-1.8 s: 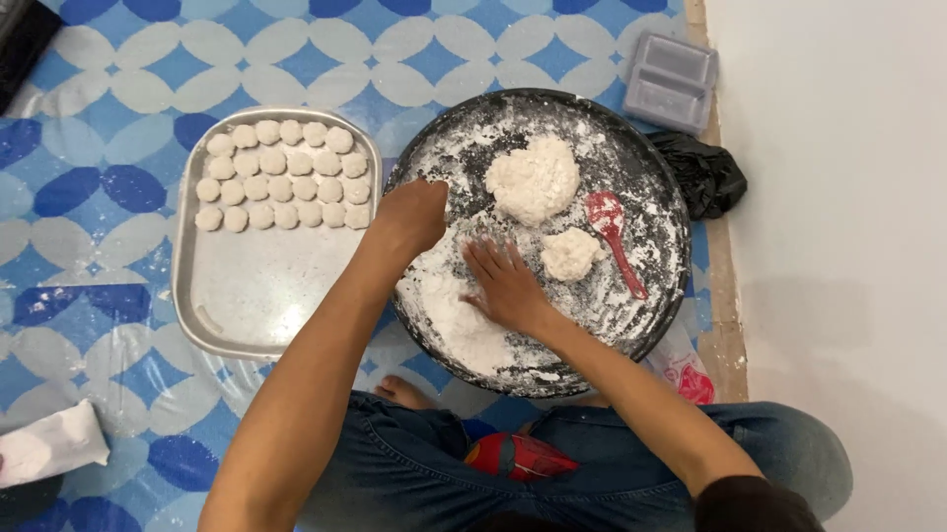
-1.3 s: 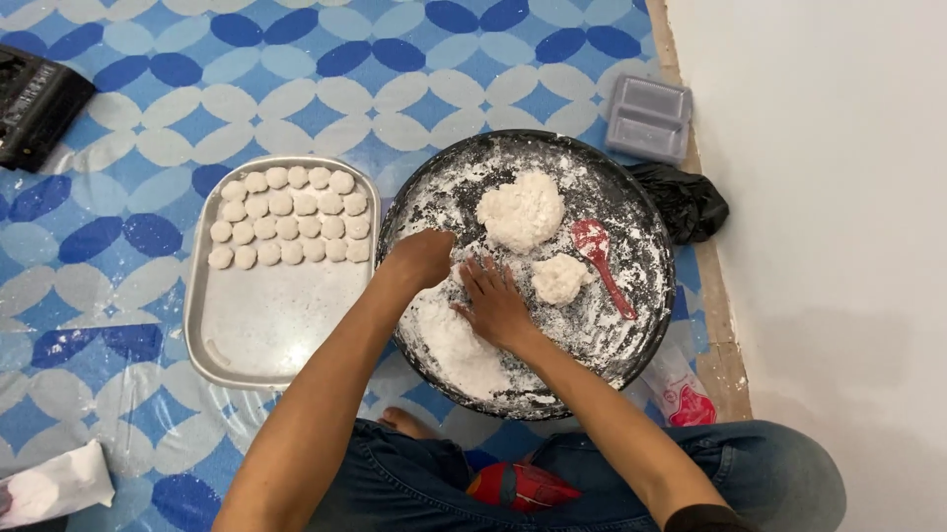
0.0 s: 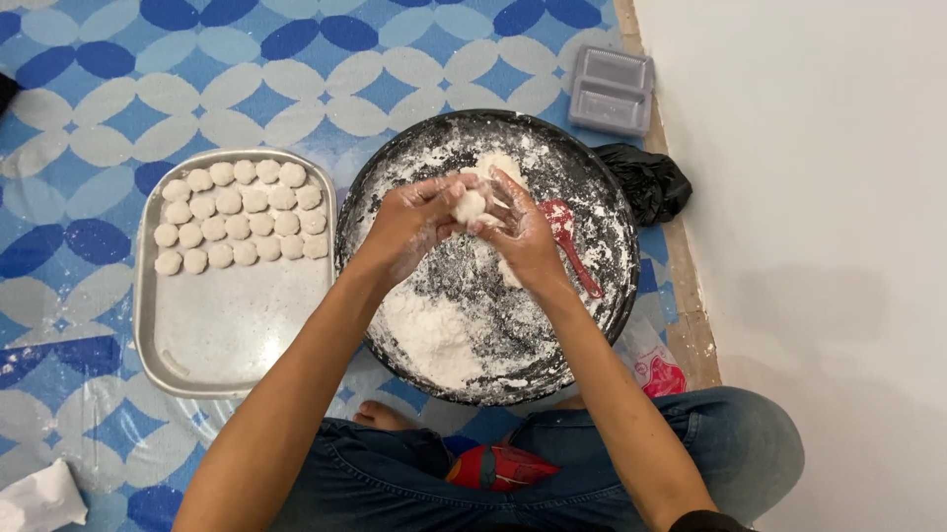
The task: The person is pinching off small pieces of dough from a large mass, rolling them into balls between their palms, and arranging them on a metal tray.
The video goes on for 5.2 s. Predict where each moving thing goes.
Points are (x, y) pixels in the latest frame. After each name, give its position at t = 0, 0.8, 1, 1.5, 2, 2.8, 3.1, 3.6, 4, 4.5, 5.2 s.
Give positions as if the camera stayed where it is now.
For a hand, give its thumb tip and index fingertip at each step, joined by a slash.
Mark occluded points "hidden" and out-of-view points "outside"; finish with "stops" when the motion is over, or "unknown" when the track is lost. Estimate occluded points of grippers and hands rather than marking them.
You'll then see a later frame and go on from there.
small dough ball: (469, 207) (488, 213) (489, 215) (488, 222) (500, 225) (490, 219) (504, 222) (485, 214) (492, 215) (486, 224) (481, 219)
left hand: (455, 188)/(467, 176) (469, 190)/(486, 177) (480, 217)/(483, 186) (486, 230)/(492, 196) (499, 213)/(504, 193) (475, 209)/(491, 193) (490, 214)/(507, 196) (468, 207)/(477, 189) (481, 228)/(484, 203) (482, 204)/(492, 198) (472, 209)/(481, 193)
right hand: (468, 228)/(498, 177) (478, 220)/(519, 173) (478, 229)/(520, 171) (483, 240)/(524, 165) (493, 227)/(521, 173) (488, 227)/(513, 175) (492, 219)/(517, 171) (510, 199)/(504, 176) (554, 181)/(506, 172) (483, 194)/(517, 163) (488, 200)/(522, 176)

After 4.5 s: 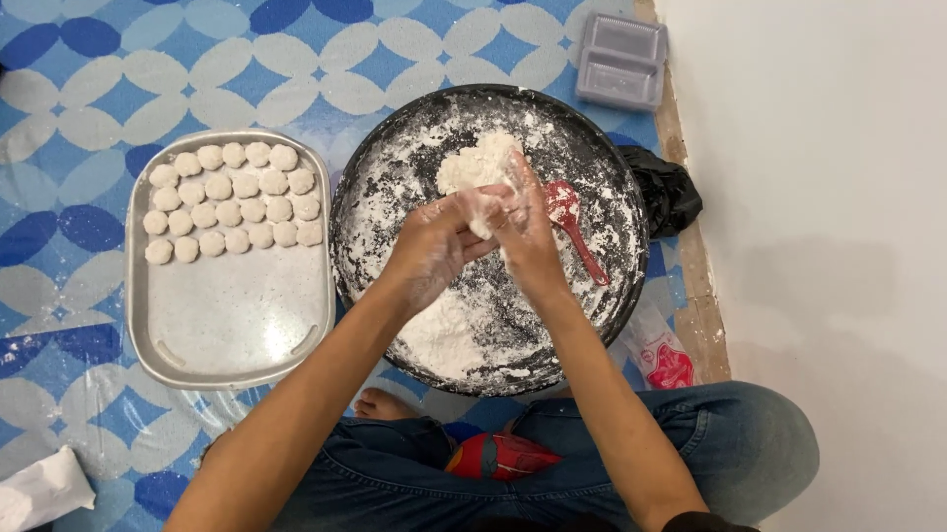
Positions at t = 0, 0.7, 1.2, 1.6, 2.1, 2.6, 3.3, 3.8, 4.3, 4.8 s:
small dough ball: (484, 217) (478, 211) (480, 215) (497, 217) (498, 226) (492, 231) (482, 206) (476, 215) (487, 234) (424, 267)
left hand: (479, 196)/(490, 188) (468, 201)/(478, 184) (477, 211)/(488, 199) (458, 213)/(469, 193) (495, 231)/(495, 209) (499, 219)/(503, 201) (471, 194)/(482, 177) (472, 208)/(470, 192) (492, 271)/(502, 214) (422, 226)/(418, 185)
right hand: (478, 188)/(515, 150) (486, 192)/(522, 164) (491, 196)/(525, 157) (510, 204)/(515, 172) (511, 200)/(533, 180) (499, 184)/(535, 152) (482, 185)/(510, 151) (469, 187)/(520, 155) (490, 188)/(523, 159) (486, 194)/(478, 186)

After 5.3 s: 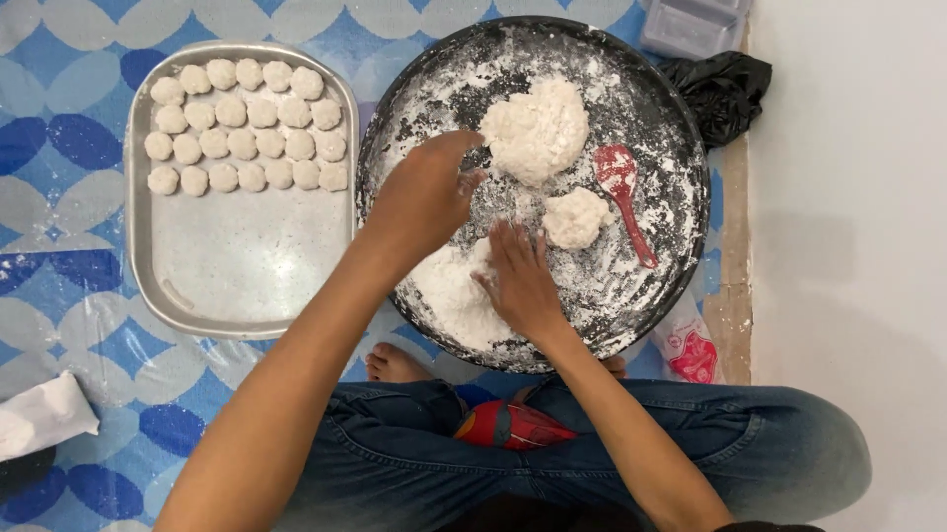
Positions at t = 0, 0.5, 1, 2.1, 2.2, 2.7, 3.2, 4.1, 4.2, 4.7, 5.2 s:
small dough ball: (474, 230) (483, 224) (481, 214) (478, 195) (476, 197) (465, 207) (452, 218) (454, 220) (455, 220) (451, 224) (448, 228)
left hand: (472, 173)/(477, 137) (459, 187)/(466, 147) (462, 188)/(474, 153) (452, 184)/(466, 152) (449, 189)/(464, 157) (443, 186)/(464, 155) (431, 175)/(459, 147) (442, 183)/(460, 144) (430, 174)/(460, 141) (425, 177)/(460, 146) (421, 178)/(460, 147)
right hand: (473, 272)/(491, 228) (468, 232)/(497, 186) (464, 252)/(484, 209) (464, 241)/(475, 200) (455, 230)/(470, 191) (447, 228)/(460, 186) (469, 218)/(471, 165) (468, 214)/(461, 181) (466, 217)/(464, 196) (461, 217)/(461, 199) (445, 224)/(440, 208)

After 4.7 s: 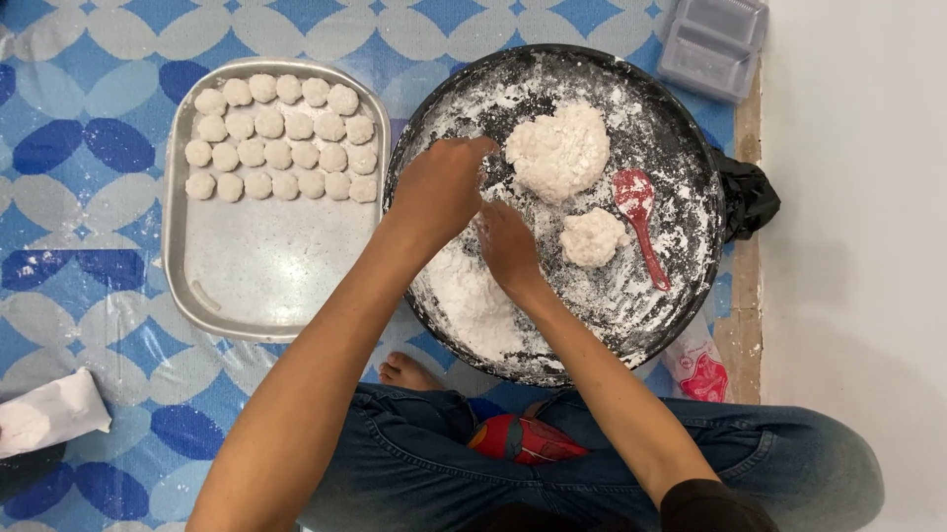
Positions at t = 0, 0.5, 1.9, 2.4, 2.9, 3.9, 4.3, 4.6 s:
small dough ball: (471, 230) (467, 233) hidden hidden (544, 203) (587, 198) (577, 220) (586, 227)
left hand: (455, 181)/(489, 153) (452, 181)/(490, 153) (448, 178)/(487, 153) (461, 171)/(477, 173) (546, 220)/(546, 189) (581, 194)/(573, 175) (562, 212)/(561, 197) (591, 229)/(579, 200)
right hand: (481, 223)/(481, 206) (464, 229)/(461, 214) (446, 246)/(438, 229) (472, 214)/(467, 210) (563, 208)/(561, 198) (607, 193)/(616, 177) (582, 215)/(618, 161) (593, 204)/(617, 164)

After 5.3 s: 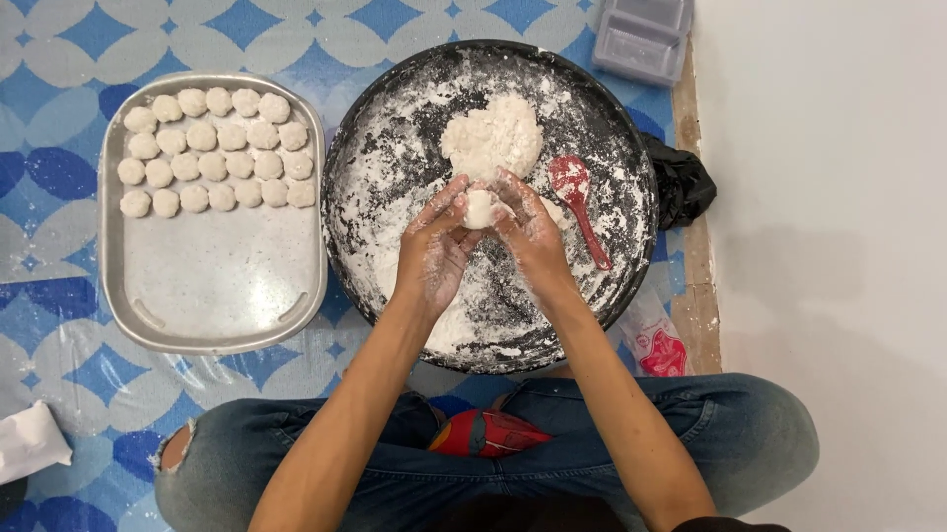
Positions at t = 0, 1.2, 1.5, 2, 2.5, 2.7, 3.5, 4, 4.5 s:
small dough ball: (479, 208) (489, 225) (494, 212) (490, 221) (493, 221) (490, 211) (483, 217) (496, 238) (494, 224)
left hand: (461, 208)/(459, 185) (480, 210)/(480, 197) (498, 221)/(496, 197) (470, 209)/(477, 199) (485, 208)/(487, 192) (501, 217)/(493, 191) (474, 207)/(474, 190) (488, 214)/(491, 206) (484, 222)/(485, 202)
right hand: (486, 202)/(511, 180) (477, 183)/(517, 157) (514, 210)/(524, 152) (478, 211)/(508, 154) (477, 236)/(526, 153) (488, 226)/(542, 148) (489, 216)/(513, 157) (479, 262)/(511, 162) (487, 237)/(512, 163)

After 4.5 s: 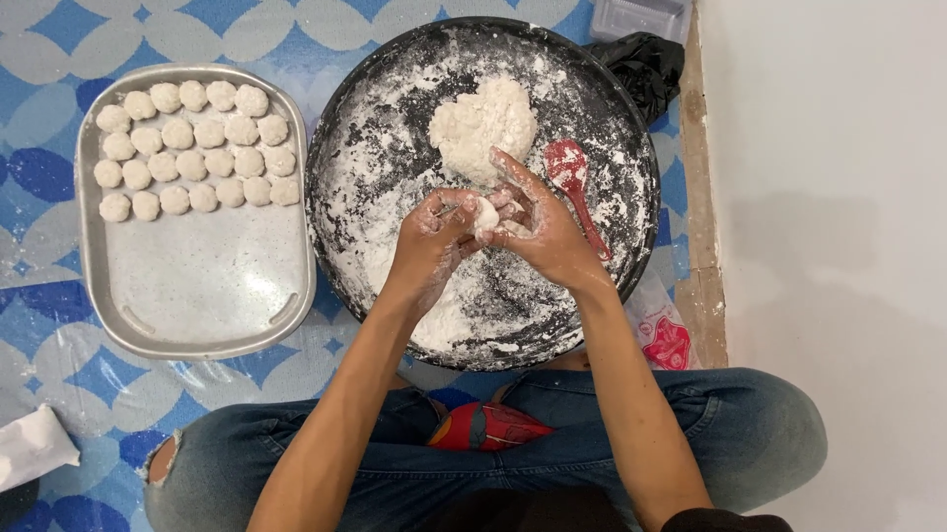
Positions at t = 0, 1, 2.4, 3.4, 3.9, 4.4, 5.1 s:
right hand: (476, 231)/(500, 149) (483, 207)/(502, 146) (478, 214)/(502, 146) (489, 201)/(490, 160) (500, 198)/(511, 139) (475, 228)/(513, 141) (483, 201)/(509, 148)

